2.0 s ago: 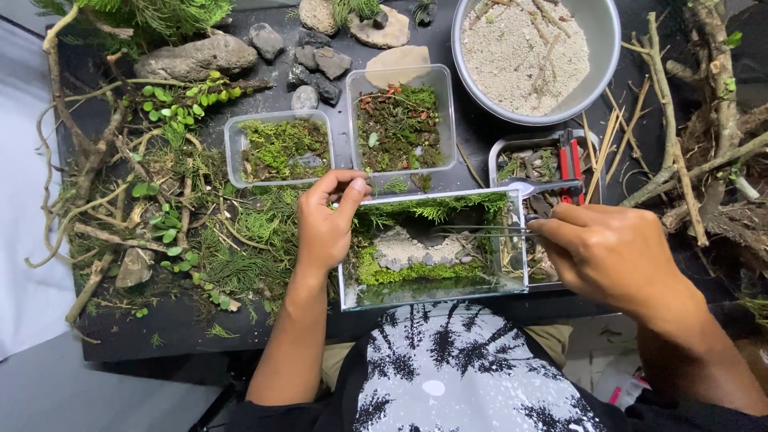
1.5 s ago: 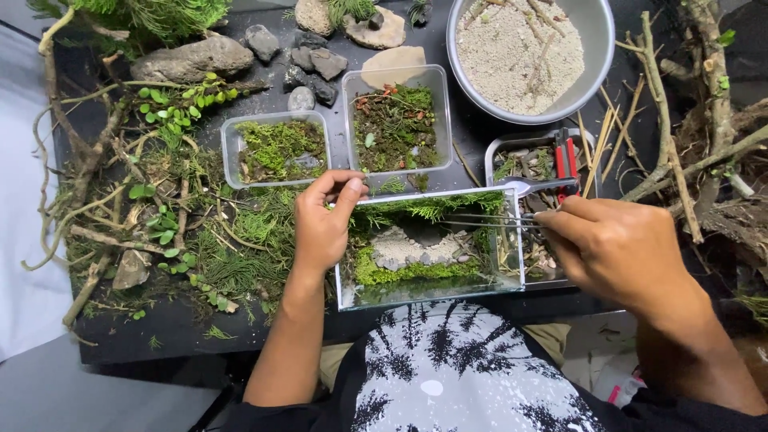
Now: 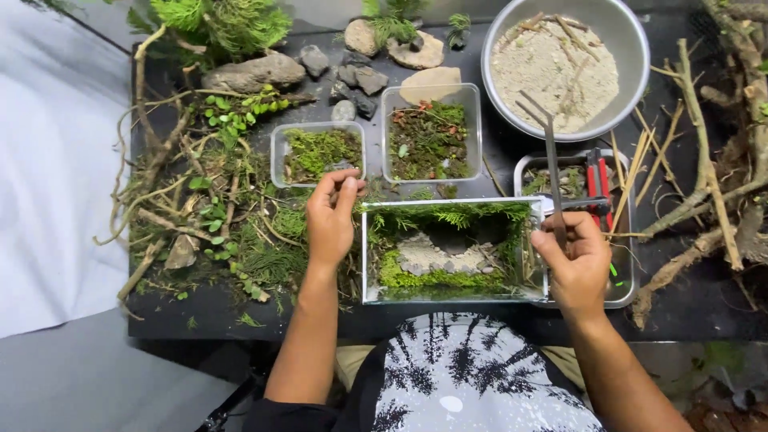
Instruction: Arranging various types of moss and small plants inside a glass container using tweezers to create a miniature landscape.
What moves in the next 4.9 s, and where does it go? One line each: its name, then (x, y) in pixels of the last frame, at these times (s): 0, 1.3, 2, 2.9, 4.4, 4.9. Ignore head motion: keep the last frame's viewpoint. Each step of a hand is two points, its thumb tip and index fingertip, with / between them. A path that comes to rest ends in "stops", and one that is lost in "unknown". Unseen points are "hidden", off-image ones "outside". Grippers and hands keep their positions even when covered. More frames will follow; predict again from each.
long metal tweezers: (553, 174) (538, 241) (533, 246) (531, 250) (529, 249) (536, 242)
small dark moss tuft: hidden hidden (442, 242) (392, 249) (433, 234) (461, 230)
left hand: (351, 179)/(359, 174) (370, 206)/(372, 195) (363, 213)/(361, 200) (361, 216)/(401, 191) (384, 231)/(398, 204) (365, 222)/(374, 195)
right hand: (536, 231)/(546, 221) (566, 252)/(566, 244) (594, 264)/(593, 248) (583, 269)/(585, 245) (613, 267)/(609, 250) (565, 250)/(570, 246)

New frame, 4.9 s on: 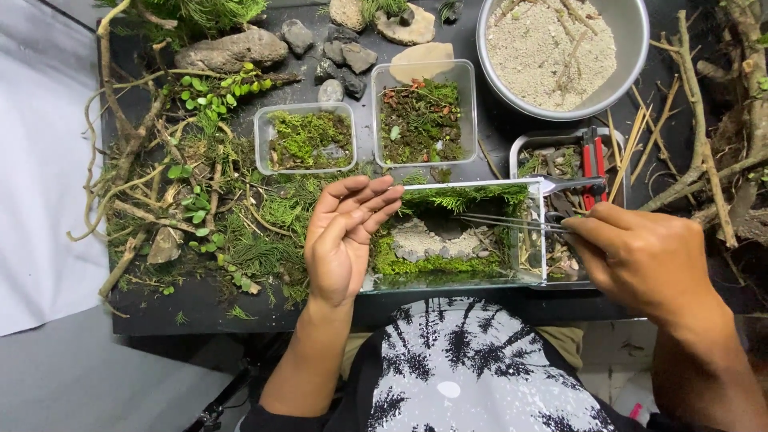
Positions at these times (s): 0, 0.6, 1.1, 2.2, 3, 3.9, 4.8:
long metal tweezers: (534, 226) (529, 223) (531, 229) (562, 216) (548, 176) (526, 154) (516, 156)
left hand: (359, 213)/(367, 183) (361, 213)/(371, 187) (361, 214)/(373, 188) (308, 94)/(373, 89) (399, 66)/(451, 72) (286, 157)/(291, 140) (308, 156)/(301, 143)
right hand: (564, 233)/(569, 228) (557, 231)/(559, 226) (562, 236)/(563, 233) (619, 240)/(620, 225) (592, 217)/(598, 200) (534, 216)/(546, 201) (536, 214)/(545, 202)

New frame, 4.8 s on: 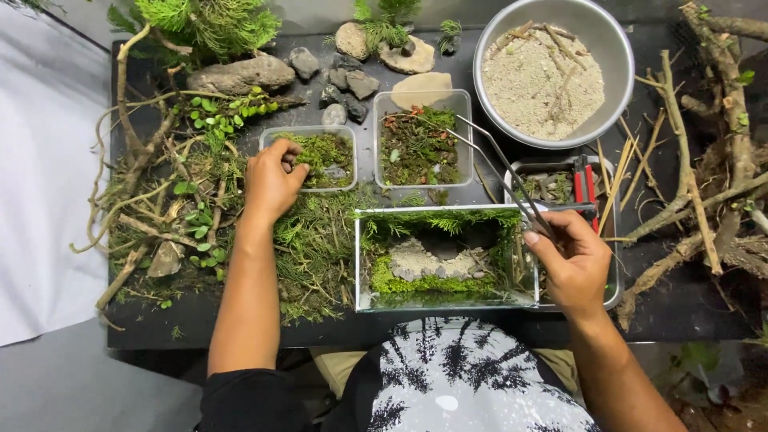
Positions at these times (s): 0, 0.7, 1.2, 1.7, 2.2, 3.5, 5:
long metal tweezers: (506, 175) (514, 175) (525, 168) (520, 169) (516, 170) (512, 180) (498, 178)
left hand: (308, 171)/(302, 159) (314, 171)/(308, 154) (313, 174)/(308, 154) (313, 174)/(308, 154) (309, 171)/(304, 153) (313, 174)/(312, 154) (405, 145)/(411, 142)
right hand: (525, 232)/(534, 220) (529, 228)/(539, 216) (535, 220)/(544, 210) (531, 217)/(542, 205) (536, 221)/(545, 207) (537, 227)/(545, 209) (527, 228)/(537, 212)

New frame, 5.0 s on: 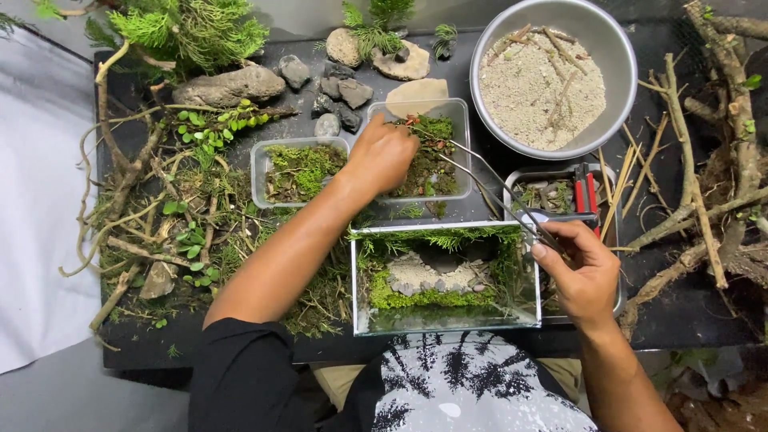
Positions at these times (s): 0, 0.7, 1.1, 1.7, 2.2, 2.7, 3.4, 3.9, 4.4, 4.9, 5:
left hand: (402, 155)/(408, 151) (405, 181)/(413, 173) (419, 146)/(429, 127) (426, 141)/(436, 117) (426, 155)/(438, 135) (438, 162)/(444, 139) (411, 133)/(425, 128) (398, 143)/(408, 135) (398, 138)/(414, 130) (404, 135)/(413, 133) (399, 130)/(413, 129)

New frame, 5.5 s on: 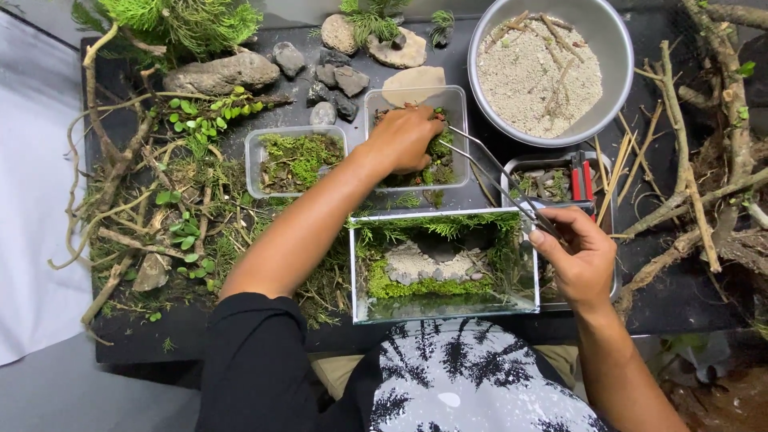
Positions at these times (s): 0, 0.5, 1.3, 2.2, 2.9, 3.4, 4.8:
long metal tweezers: (502, 178) (501, 177) (503, 177) (503, 175) (504, 172) (503, 170) (507, 249)
large green moss clump: hidden (437, 127) (409, 105) (416, 127) (417, 136) (420, 140) (441, 226)
left hand: (424, 161)/(439, 133) (423, 138)/(438, 116) (397, 102)/(425, 78) (411, 124)/(431, 99) (403, 91)/(437, 96) (410, 97)/(443, 102) (370, 190)/(378, 178)
right hand: (528, 232)/(538, 214) (528, 232)/(538, 215) (534, 233)/(541, 214) (536, 228)/(543, 211) (545, 201)/(550, 186) (542, 191)/(545, 182) (541, 261)/(536, 252)

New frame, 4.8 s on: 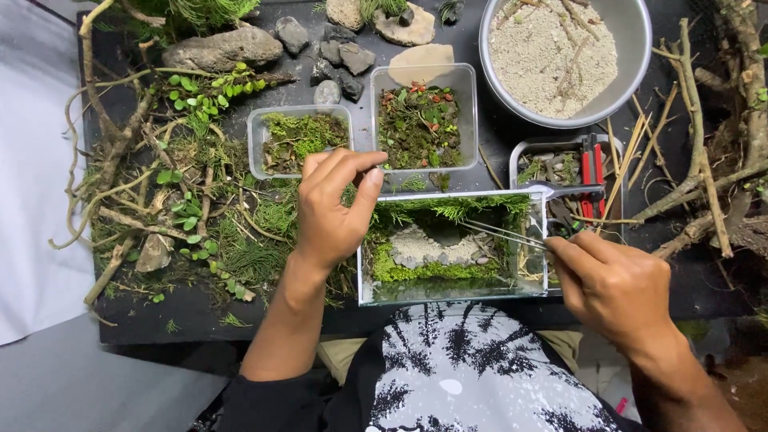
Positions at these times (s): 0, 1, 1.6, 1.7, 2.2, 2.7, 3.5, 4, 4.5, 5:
long metal tweezers: (516, 236) (523, 238) (521, 239) (521, 239) (521, 240) (518, 239) (522, 238) (524, 241) (542, 238) (540, 240)
left hand: (380, 174)/(387, 162) (413, 254)/(400, 272) (423, 250)/(420, 246) (421, 248)/(421, 242) (417, 245)/(418, 243) (413, 247)/(427, 239) (411, 244)/(425, 236) (411, 242)/(426, 235) stops
right hand: (551, 249)/(546, 240) (557, 254)/(555, 245) (550, 253)/(548, 244) (550, 253)/(548, 245) (555, 253)/(552, 246) (546, 253)/(545, 242) (555, 252)/(551, 243) (558, 257)/(556, 248) (574, 251)/(571, 242) (580, 255)/(578, 245)

